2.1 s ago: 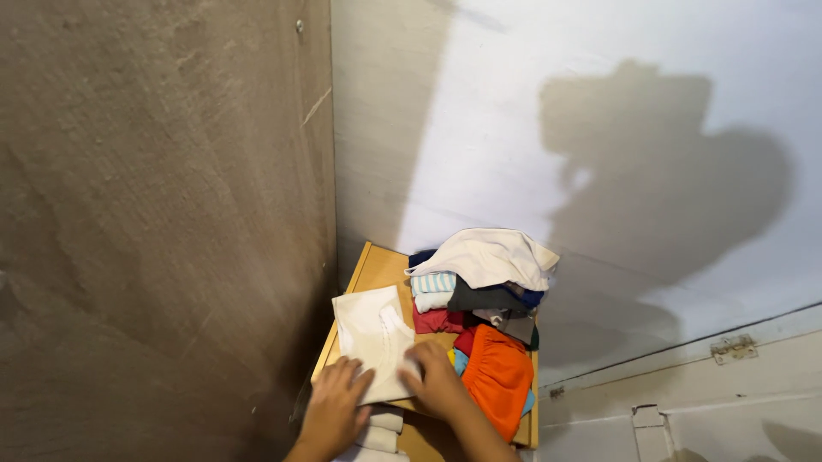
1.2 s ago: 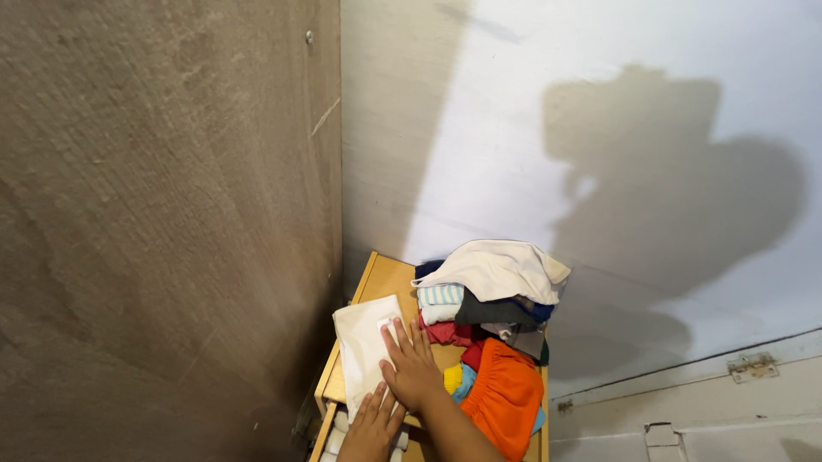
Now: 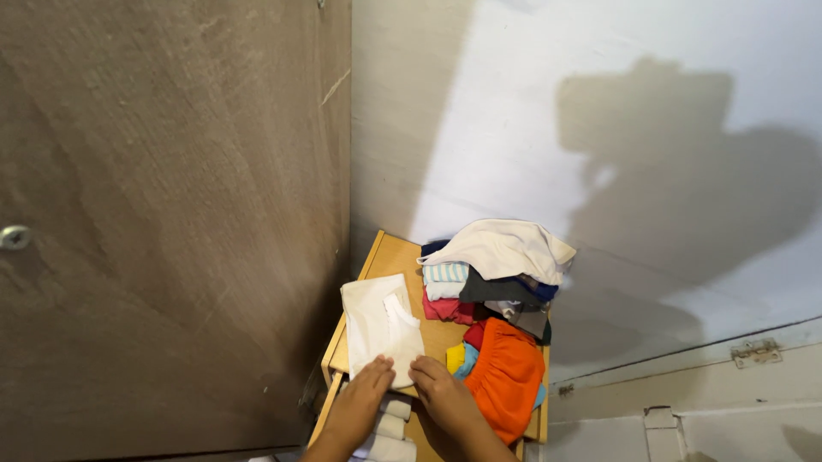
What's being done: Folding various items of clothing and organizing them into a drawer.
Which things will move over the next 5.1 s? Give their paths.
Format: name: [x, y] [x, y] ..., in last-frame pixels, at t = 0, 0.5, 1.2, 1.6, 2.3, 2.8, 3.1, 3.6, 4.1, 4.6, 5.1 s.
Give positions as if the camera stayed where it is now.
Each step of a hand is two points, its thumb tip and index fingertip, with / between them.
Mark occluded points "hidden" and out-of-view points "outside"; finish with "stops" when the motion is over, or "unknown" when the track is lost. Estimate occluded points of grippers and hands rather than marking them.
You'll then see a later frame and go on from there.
left hand: [379, 391]/[390, 371] [378, 373]/[381, 367] [373, 386]/[376, 378] [369, 383]/[375, 371] [387, 383]/[391, 371] [392, 361]/[391, 359] [390, 351]/[388, 352] [388, 347]/[384, 345] [389, 367]/[390, 354] [389, 360]/[393, 358] [396, 347]/[393, 348]
right hand: [416, 385]/[411, 374] [419, 363]/[415, 354] [411, 375]/[407, 361] [413, 363]/[411, 354] [413, 374]/[414, 370] [414, 356]/[413, 351] [416, 349]/[413, 348] [405, 366]/[401, 345] [413, 355]/[404, 345] [417, 356]/[404, 332] [410, 346]/[405, 327]

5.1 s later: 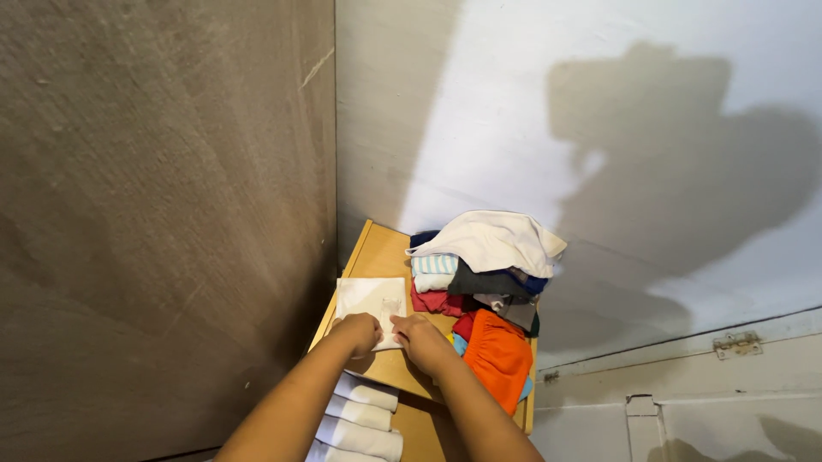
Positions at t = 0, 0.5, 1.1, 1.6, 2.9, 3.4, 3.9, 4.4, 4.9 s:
white undershirt: [372, 308] [367, 306] [368, 314] [367, 313] [378, 346] [373, 343] [379, 353] [389, 377] [433, 426]
left hand: [381, 337]/[378, 338] [383, 346]/[381, 339] [380, 345]/[379, 340] [380, 346]/[380, 338] [358, 353]/[361, 343] [358, 335]/[358, 327] [376, 368]/[383, 340] [391, 399]/[379, 360] [392, 451]/[388, 391]
right hand: [395, 336]/[390, 318] [396, 327]/[393, 321] [392, 350]/[391, 336] [394, 333]/[393, 326] [402, 349]/[394, 341] [391, 367]/[389, 340] [389, 368]/[388, 343] [389, 398]/[390, 378] [432, 418]/[424, 421]

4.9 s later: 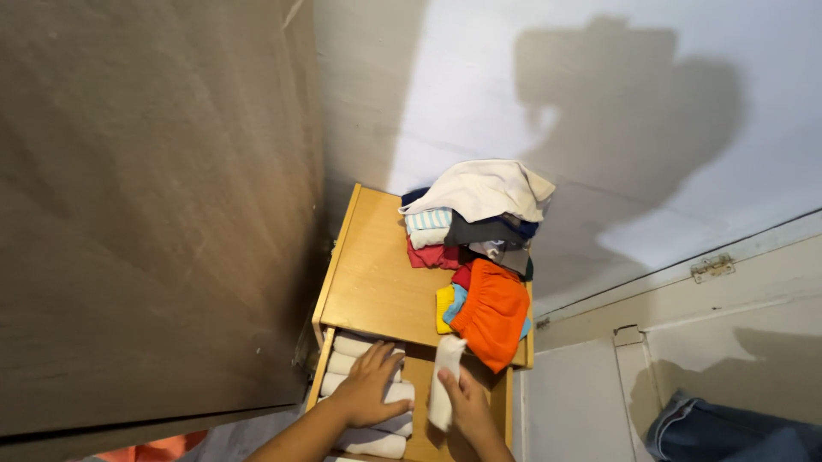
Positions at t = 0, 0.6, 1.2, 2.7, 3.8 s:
white undershirt: [444, 381] [450, 366] hidden hidden hidden
left hand: [409, 407]/[399, 353] [411, 366]/[392, 338] [405, 367]/[387, 341] [396, 363]/[375, 334] [385, 372]/[373, 343]
right hand: [443, 373]/[435, 377] [452, 371]/[456, 366] [418, 347]/[426, 340] [403, 341]/[406, 340] [401, 379]/[404, 362]

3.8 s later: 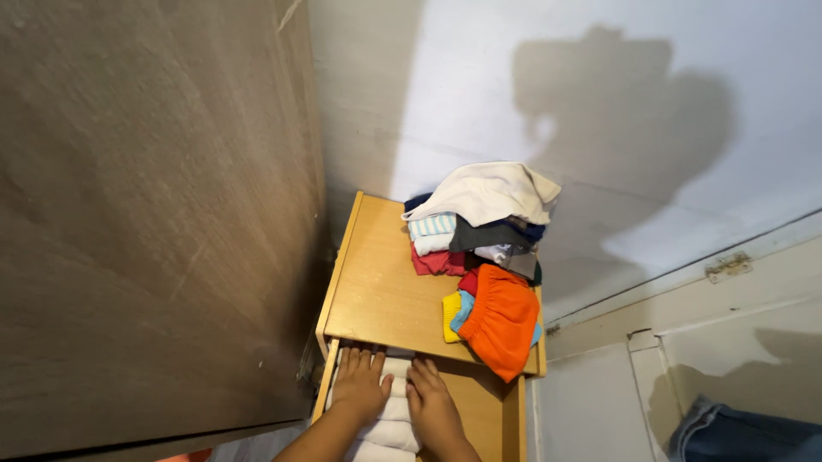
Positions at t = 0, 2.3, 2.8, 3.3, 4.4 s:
left hand: [392, 378]/[379, 349] [419, 312]/[392, 260] [418, 310]/[391, 259] [418, 309]/[391, 256] [418, 305]/[392, 252]

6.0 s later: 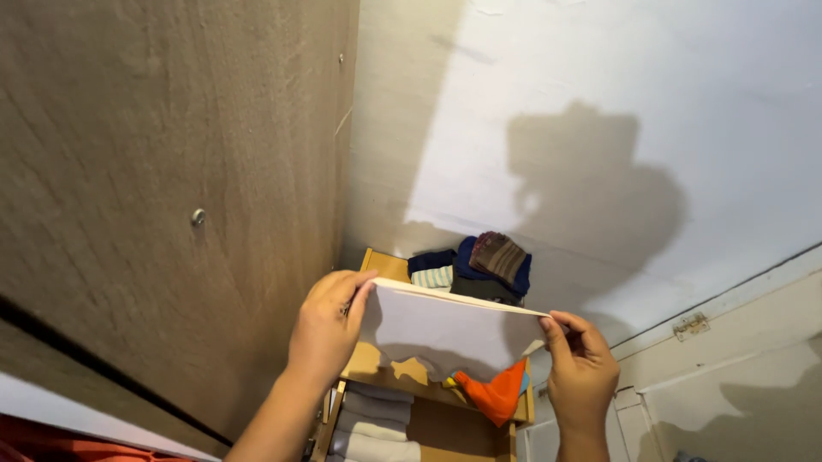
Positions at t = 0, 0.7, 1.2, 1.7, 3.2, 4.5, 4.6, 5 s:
cream camisole with thin straps: [447, 329] [443, 338] [446, 334] [445, 293] [470, 325] [451, 361] [447, 371] [447, 368]
left hand: [368, 287]/[369, 272] [379, 238]/[377, 238] [404, 217]/[408, 215] [376, 239]/[381, 225] [388, 286]/[397, 269] [451, 330]/[458, 330] [451, 335]/[463, 330] [449, 361]/[436, 303]
right hand: [546, 323]/[552, 314] [551, 394]/[544, 386] [541, 408]/[542, 400] [554, 333]/[552, 321] [580, 338]/[581, 331] [469, 336]/[467, 332] [459, 340]/[458, 328] [471, 347]/[462, 337]

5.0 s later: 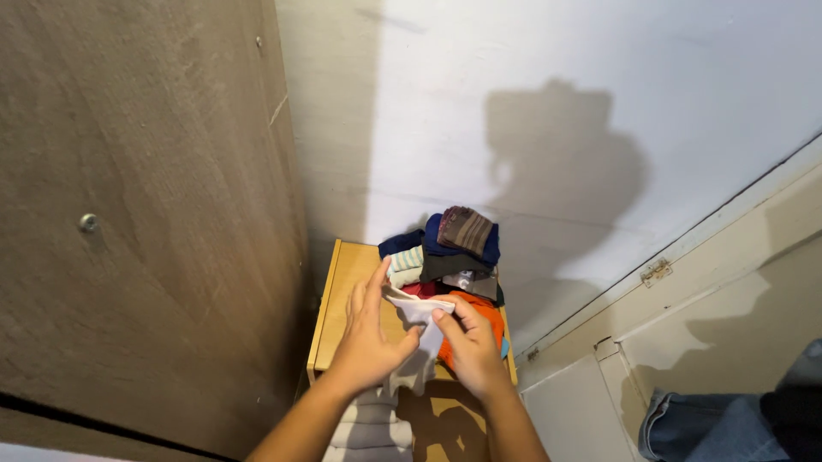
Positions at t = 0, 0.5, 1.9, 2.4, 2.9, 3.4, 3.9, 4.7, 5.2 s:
cream camisole with thin straps: [419, 334] [433, 313] [407, 338] [394, 331] [390, 316] [403, 313] [407, 307] [429, 317] [425, 297]
left hand: [416, 326]/[398, 272] [405, 293]/[417, 289] [385, 333]/[381, 321] [367, 329]/[371, 300] [361, 314]/[363, 297] [386, 321]/[383, 315] [411, 320]/[400, 290] [412, 314]/[408, 291] [409, 304]/[399, 304]
right hand: [439, 311]/[430, 303] [483, 289]/[466, 283] [429, 328]/[433, 296] [420, 325]/[423, 302] [421, 316]/[420, 295] [429, 298]/[433, 291] [423, 286]/[417, 274] [442, 299]/[425, 295] [450, 281]/[439, 279]

